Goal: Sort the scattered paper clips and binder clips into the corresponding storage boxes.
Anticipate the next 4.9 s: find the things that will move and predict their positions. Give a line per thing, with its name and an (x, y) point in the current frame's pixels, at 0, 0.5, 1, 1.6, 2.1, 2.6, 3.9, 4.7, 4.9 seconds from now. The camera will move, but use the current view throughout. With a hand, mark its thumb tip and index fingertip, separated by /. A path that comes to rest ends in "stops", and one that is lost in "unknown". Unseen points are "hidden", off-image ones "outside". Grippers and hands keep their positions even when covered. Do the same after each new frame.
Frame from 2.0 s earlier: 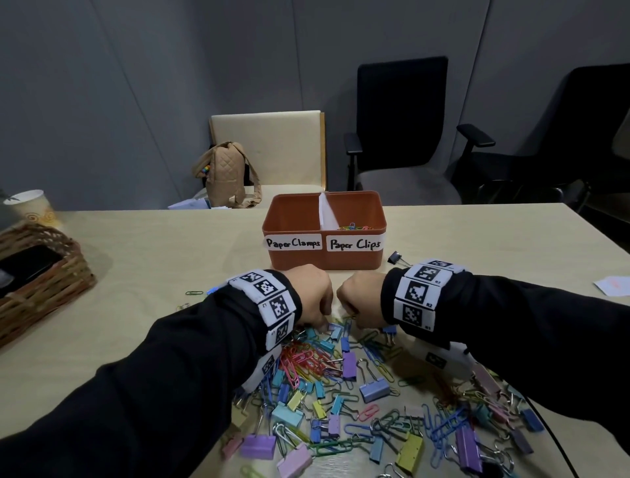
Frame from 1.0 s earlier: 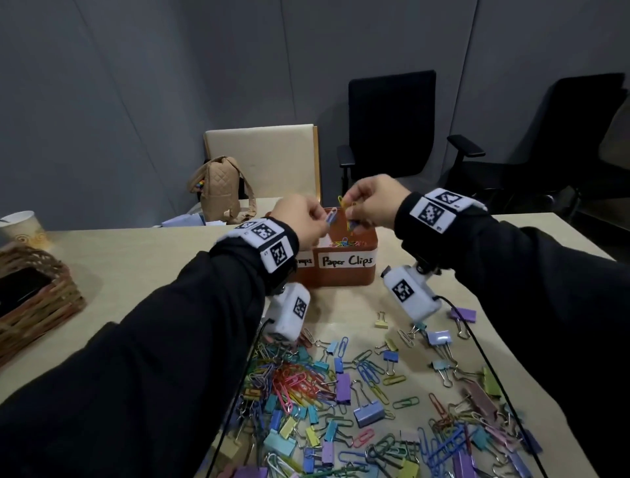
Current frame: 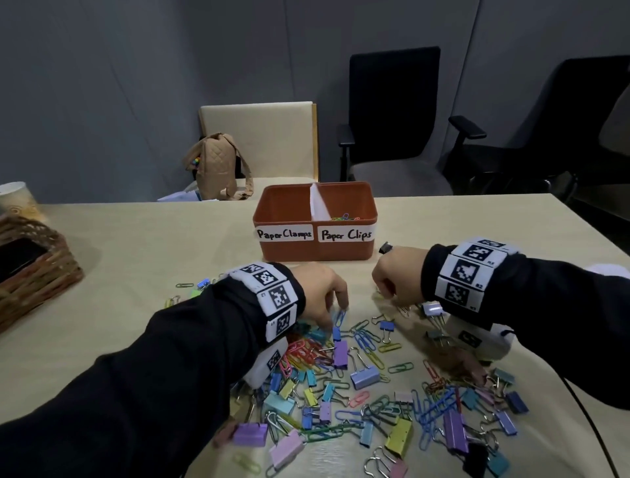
green paper clip: (400, 368) (400, 368) (400, 368) (407, 322) (412, 285) (436, 293) (352, 181) hidden hidden
left hand: (335, 330)/(346, 307) (344, 322)/(333, 311) (336, 327)/(333, 317) (339, 317)/(339, 317) (380, 316)/(389, 330) (391, 340)/(375, 332) (379, 314)/(378, 315) (362, 227)/(362, 210) (398, 299)/(411, 288)
right hand: (393, 296)/(388, 298) (392, 304)/(385, 301) (364, 351)/(348, 320) (358, 351)/(368, 342) (423, 277)/(412, 279) (440, 280)/(428, 282) (354, 191)/(353, 184) (426, 301)/(424, 307) (435, 302)/(437, 303)

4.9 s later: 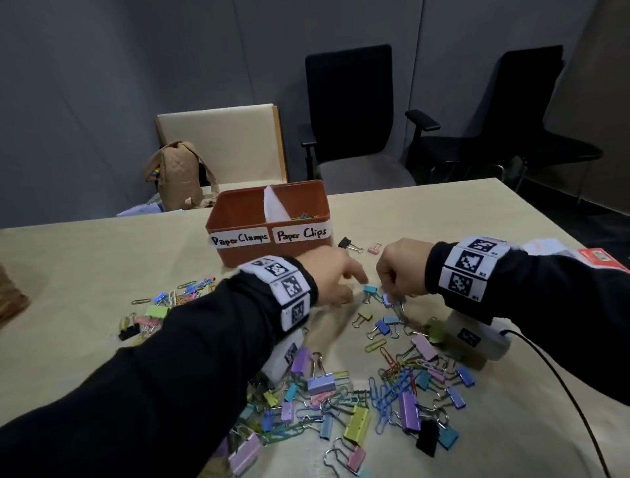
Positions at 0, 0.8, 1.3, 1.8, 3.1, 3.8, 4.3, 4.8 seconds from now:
left hand: (354, 292)/(366, 280) (369, 330)/(360, 324) (408, 366)/(390, 348) (393, 369)/(382, 351) (295, 205)/(298, 197) (309, 284)/(310, 274) (311, 293)/(314, 283) (278, 184)/(293, 181)
right hand: (390, 290)/(392, 292) (373, 306)/(382, 297) (403, 268)/(414, 277) (404, 290)/(417, 303) (382, 375)/(378, 365) (325, 226)/(324, 221) (314, 220)/(311, 200) (373, 405)/(348, 374)

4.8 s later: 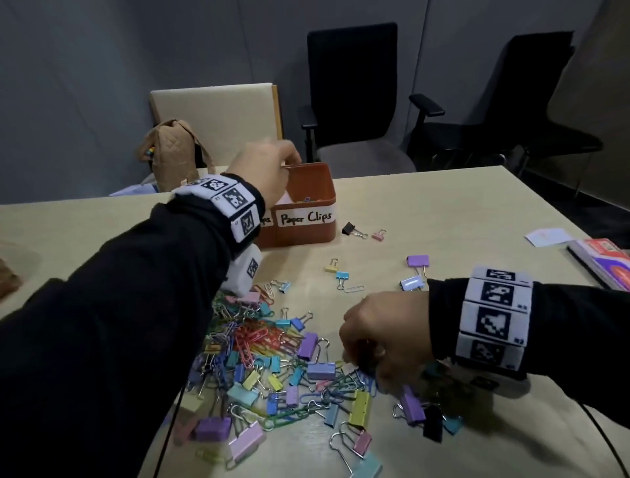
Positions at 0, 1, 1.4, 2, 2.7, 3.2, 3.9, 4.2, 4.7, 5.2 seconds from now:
bunch of blue paper clips: (387, 375) (387, 375) (387, 375) (387, 375) (370, 347) (358, 328) hidden hidden hidden hidden
pale pink paper clips: hidden hidden hidden hidden hidden (314, 333) (280, 185) hidden hidden hidden
left hand: (284, 164)/(299, 161) (335, 348)/(332, 333) (316, 320)/(318, 311) (326, 367)/(338, 343) (336, 380)/(340, 354) (308, 345)/(310, 337) (278, 178)/(285, 180) (278, 240)/(277, 235) (199, 300)/(205, 284) (177, 324)/(174, 298)
right hand: (379, 390)/(353, 360) (370, 353)/(362, 346) (355, 365)/(324, 369) (380, 324)/(360, 302) (366, 358)/(365, 347) (365, 328)/(355, 326) (305, 182)/(304, 171) (306, 286)/(301, 280) (257, 307)/(255, 292) (193, 309)/(173, 292)

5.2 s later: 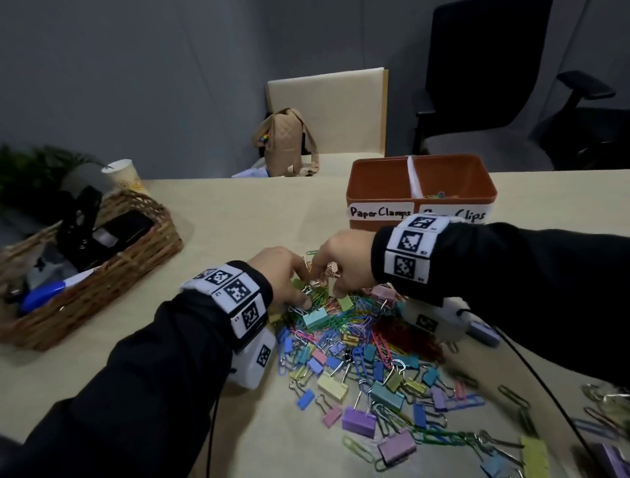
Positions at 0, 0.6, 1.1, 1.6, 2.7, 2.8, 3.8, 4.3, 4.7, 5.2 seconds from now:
bunch of green and blue paper clips: hidden hidden hidden hidden hidden hidden (405, 279) (474, 175) hidden hidden
bunch of mixed paper clips: hidden hidden hidden hidden hidden hidden (344, 259) (440, 172) hidden hidden
left hand: (313, 306)/(307, 280) (310, 317)/(313, 298) (313, 310)/(317, 293) (297, 302)/(308, 305) (318, 300)/(329, 298) (316, 301)/(326, 302) (343, 247)/(361, 249) (429, 160)/(447, 160) (401, 208)/(413, 202) (401, 338)/(377, 325)
right hand: (332, 296)/(311, 275) (337, 302)/(319, 281) (347, 301)/(336, 288) (371, 282)/(358, 287) (358, 328)/(345, 313) (357, 317)/(349, 312) (379, 264)/(388, 257) (477, 166)/(470, 163) (450, 203)/(442, 185) (396, 330)/(398, 317)

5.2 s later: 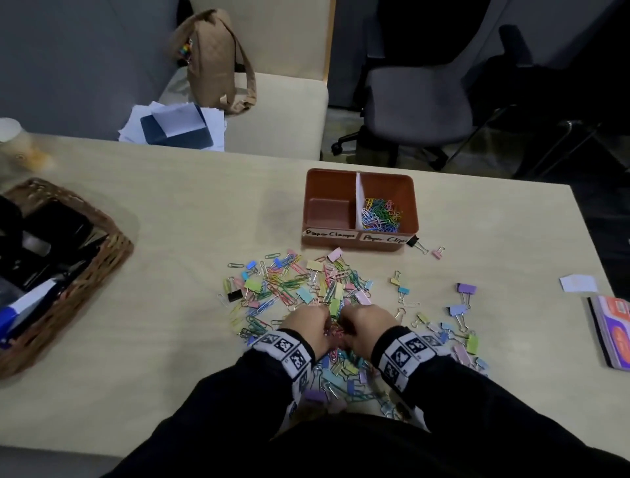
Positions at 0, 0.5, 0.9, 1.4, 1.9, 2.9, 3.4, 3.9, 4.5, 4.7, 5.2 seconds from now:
bunch of red paper clips: hidden (340, 332) (360, 315) (403, 223) hidden hidden hidden hidden hidden hidden hidden
small bunch of pink paper clips: hidden hidden (335, 306) (372, 218) hidden hidden hidden hidden hidden hidden hidden
pink and red paper clips: hidden hidden hidden hidden hidden hidden (338, 311) (383, 226) hidden hidden hidden
yellow paper clips: hidden hidden hidden hidden hidden hidden hidden (393, 276) (410, 275) (413, 248) hidden
left hand: (342, 340)/(326, 329) (322, 328)/(330, 324) (334, 299)/(342, 305) (371, 208)/(384, 208) (364, 231)/(375, 231) (332, 326)/(332, 325) (337, 311)/(343, 311) (377, 228)/(379, 228) (374, 237)/(377, 239) (351, 281)/(356, 284) (340, 314)/(344, 304)
right hand: (339, 334)/(340, 321) (352, 327)/(344, 326) (360, 311)/(353, 304) (409, 214)/(399, 213) (397, 219)/(392, 205) (347, 336)/(341, 318) (370, 316)/(362, 318) (391, 287)/(394, 281) (412, 271)/(406, 266) (417, 247)/(407, 241) (386, 262)/(382, 259)

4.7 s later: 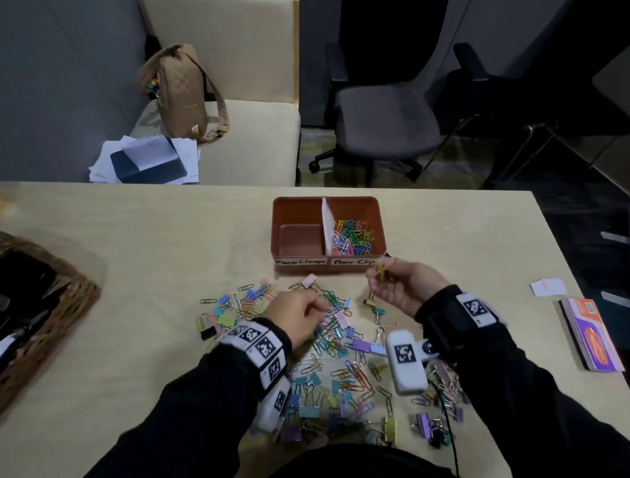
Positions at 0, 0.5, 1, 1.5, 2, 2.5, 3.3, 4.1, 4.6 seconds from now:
left hand: (323, 309)/(329, 311) (316, 342)/(321, 331) (327, 388)/(329, 357) (315, 356)/(313, 358) (309, 355)/(307, 361) (328, 313)/(329, 316) (312, 281)/(317, 279) (316, 337)/(314, 313) (351, 315)/(339, 309)
right hand: (385, 268)/(375, 264) (357, 286)/(352, 284) (356, 392)/(361, 359) (363, 366)/(357, 363) (356, 376)/(348, 372) (367, 320)/(363, 317) (347, 261)/(340, 256) (340, 332)/(331, 315) (404, 307)/(400, 294)

